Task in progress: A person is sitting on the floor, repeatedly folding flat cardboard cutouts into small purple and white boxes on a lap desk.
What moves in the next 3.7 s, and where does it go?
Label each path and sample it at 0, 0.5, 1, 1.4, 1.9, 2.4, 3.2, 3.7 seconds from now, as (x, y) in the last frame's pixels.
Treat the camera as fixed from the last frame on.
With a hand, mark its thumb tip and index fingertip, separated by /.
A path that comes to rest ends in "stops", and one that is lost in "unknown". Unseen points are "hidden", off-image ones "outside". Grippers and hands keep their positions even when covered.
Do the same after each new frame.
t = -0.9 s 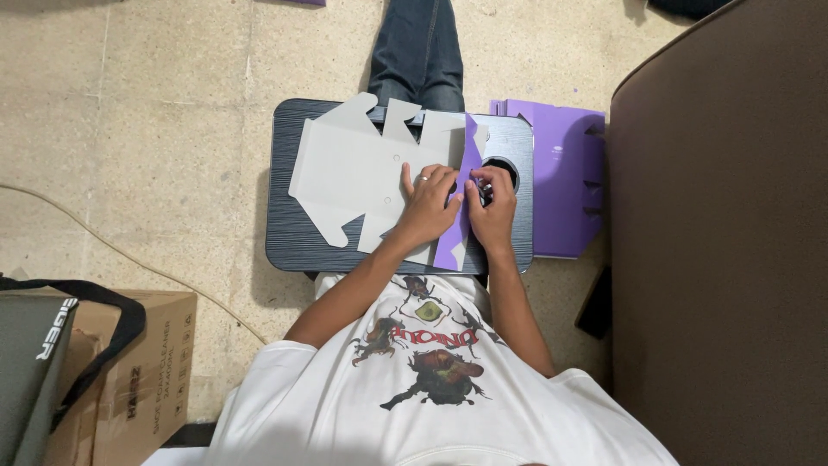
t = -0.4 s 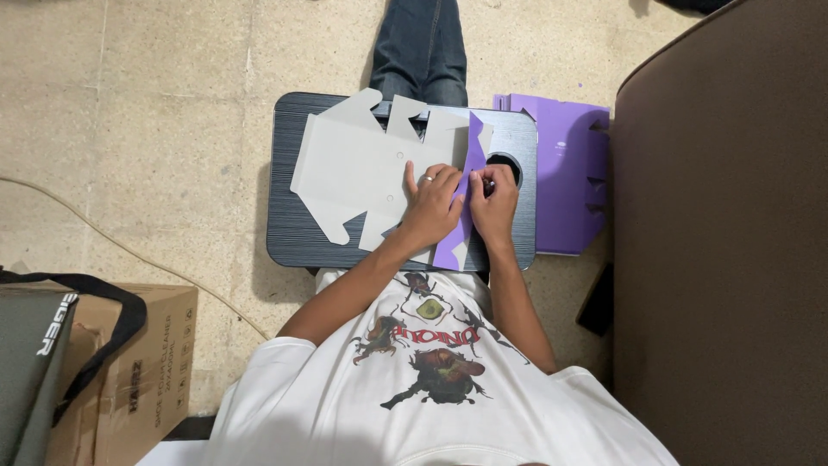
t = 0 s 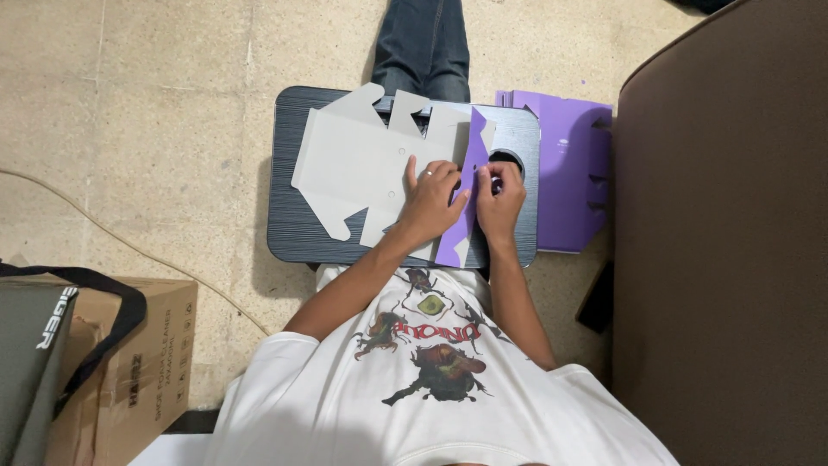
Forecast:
left hand: (468, 192)/(460, 182) (462, 172)/(455, 181) (455, 177)/(444, 157) (460, 199)/(452, 153) (461, 201)/(459, 156) stops
right hand: (482, 169)/(483, 175) (495, 183)/(500, 192) (459, 201)/(471, 175) (467, 191)/(470, 183) (463, 196)/(464, 191) (463, 194)/(466, 191) (485, 180)/(489, 187) (494, 184)/(499, 187)

